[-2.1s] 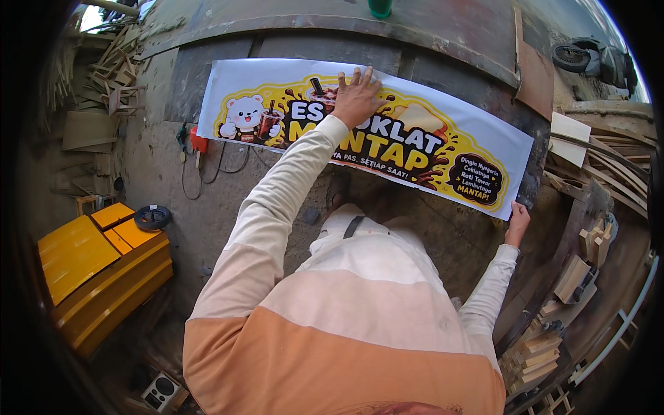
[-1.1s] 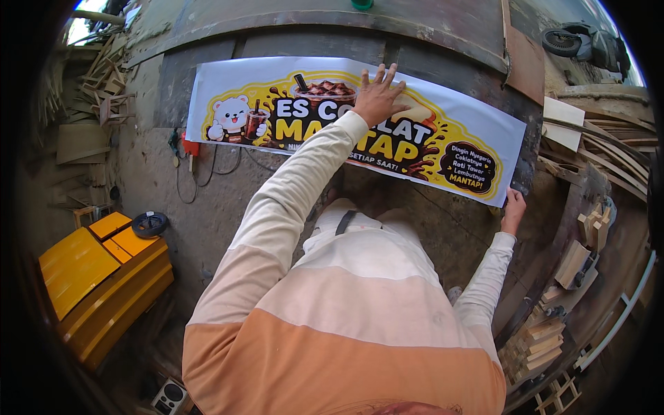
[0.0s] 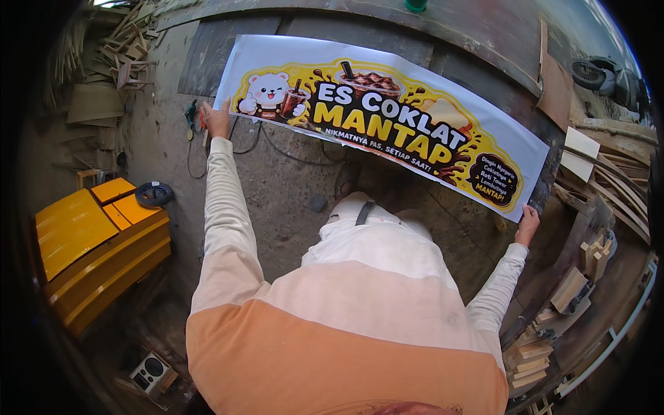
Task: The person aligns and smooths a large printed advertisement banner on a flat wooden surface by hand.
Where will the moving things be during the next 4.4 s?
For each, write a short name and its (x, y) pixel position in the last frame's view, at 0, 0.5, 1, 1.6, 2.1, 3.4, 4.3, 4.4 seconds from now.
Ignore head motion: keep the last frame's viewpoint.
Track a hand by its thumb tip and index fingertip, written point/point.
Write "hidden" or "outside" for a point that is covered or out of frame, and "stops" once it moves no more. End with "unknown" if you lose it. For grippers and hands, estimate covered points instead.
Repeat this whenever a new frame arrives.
printed advertisement banner: (379, 116) (377, 114) (381, 112) (373, 111) (377, 111) (428, 132) (440, 135) (442, 136)
left hand: (231, 98)/(205, 99) (235, 92)/(215, 89) (234, 87)/(230, 86) (217, 79)/(218, 75) (171, 58)/(174, 53) (194, 8)/(184, 4) outside outside
right hand: (525, 205)/(524, 206) (528, 208)/(531, 206) (532, 208)/(532, 208) (529, 206)/(528, 207) (524, 203)/(525, 204) (420, 177)/(425, 160) (422, 161)/(424, 140) (421, 159)/(424, 142)

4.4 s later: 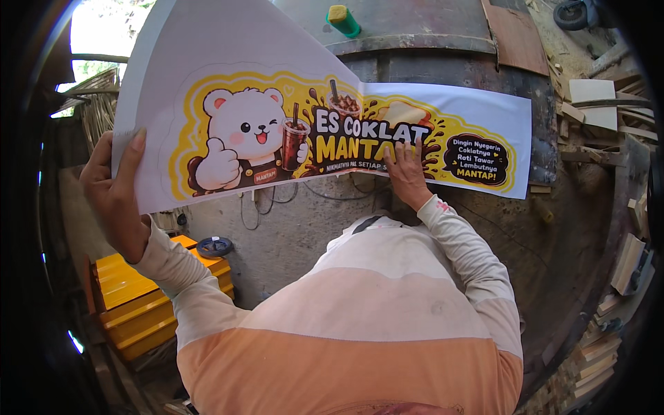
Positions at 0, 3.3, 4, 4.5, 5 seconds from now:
printed advertisement banner: (353, 135) (343, 133) (327, 134) stops
left hand: (137, 135)/(137, 137) (106, 157)/(101, 150) (163, 150)/(163, 145) (178, 146)/(179, 141) (178, 146)/(179, 141)
right hand: (395, 165)/(391, 147) (527, 182)/(531, 181) (393, 183)/(386, 167) (362, 181)/(348, 162) (364, 182)/(350, 162)

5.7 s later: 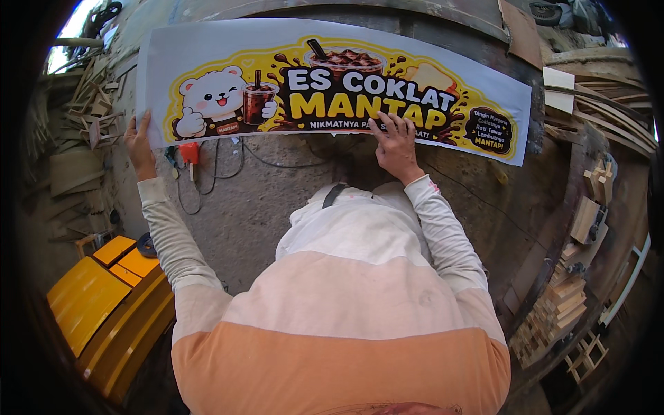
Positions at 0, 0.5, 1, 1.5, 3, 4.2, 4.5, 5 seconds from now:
printed advertisement banner: (359, 94) (357, 95) (357, 94) (357, 95) (358, 94) (355, 95) (351, 90) (339, 90)
left hand: (147, 114)/(146, 109) (150, 115)/(149, 110) (153, 116)/(152, 110) (153, 116)/(153, 110) (155, 112)/(155, 110) (150, 105)/(151, 104) (171, 105)/(170, 102) (198, 110)/(198, 108)
right hand: (385, 145)/(372, 122) (384, 148)/(373, 125) (384, 144)/(375, 121) (384, 145)/(373, 121) (380, 147)/(372, 123) (348, 142)/(373, 105) (349, 138)/(373, 102) (356, 136)/(375, 99)

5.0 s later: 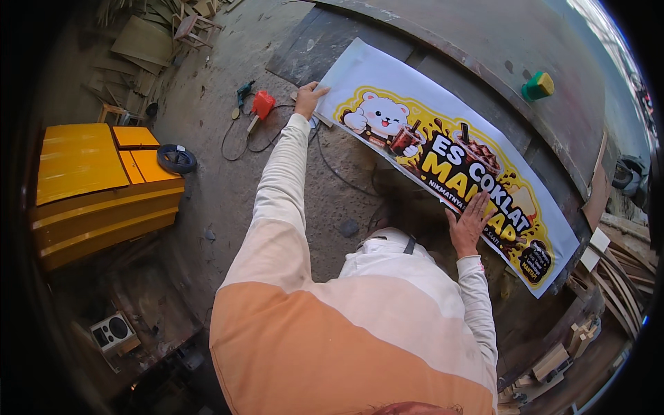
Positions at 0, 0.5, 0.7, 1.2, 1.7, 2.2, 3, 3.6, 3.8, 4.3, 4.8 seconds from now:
printed advertisement banner: (462, 168) (468, 174) (470, 180) (466, 178) (466, 179) (468, 180) (471, 183) (476, 187) (480, 191) (484, 194) (494, 199)
left hand: (329, 89)/(329, 87) (322, 86)/(320, 86) (320, 85)/(318, 85) (297, 105)/(306, 106) (309, 113)/(318, 113) (308, 143)/(332, 149) (458, 234)/(477, 209) (453, 215)/(475, 195) (457, 208)/(477, 194) (459, 209)/(477, 193) (463, 211)/(481, 194)
right hand: (448, 210)/(481, 193) (446, 211)/(480, 194) (446, 210)/(480, 195) (446, 209)/(482, 191) (469, 176)/(502, 166) (473, 171)/(506, 161) (530, 295)/(533, 299) (538, 288)/(535, 291) (540, 289)/(536, 293) (552, 291)/(547, 296) (572, 310)/(566, 313)

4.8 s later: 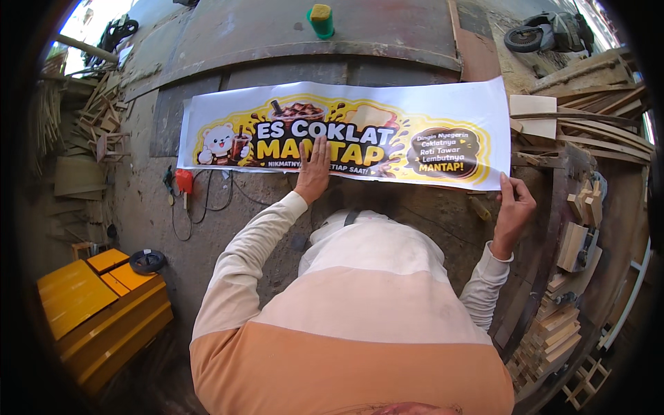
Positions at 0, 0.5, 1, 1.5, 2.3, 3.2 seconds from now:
left hand: (324, 168)/(327, 143) (331, 171)/(331, 143) (353, 179)/(349, 147) (376, 188)/(372, 154) (388, 193)/(388, 159) (392, 193)/(389, 160)
right hand: (505, 176)/(502, 185) (509, 182)/(505, 184) (505, 189)/(503, 191) (492, 188)/(489, 190) (485, 189)/(485, 184) (492, 159)/(491, 163)

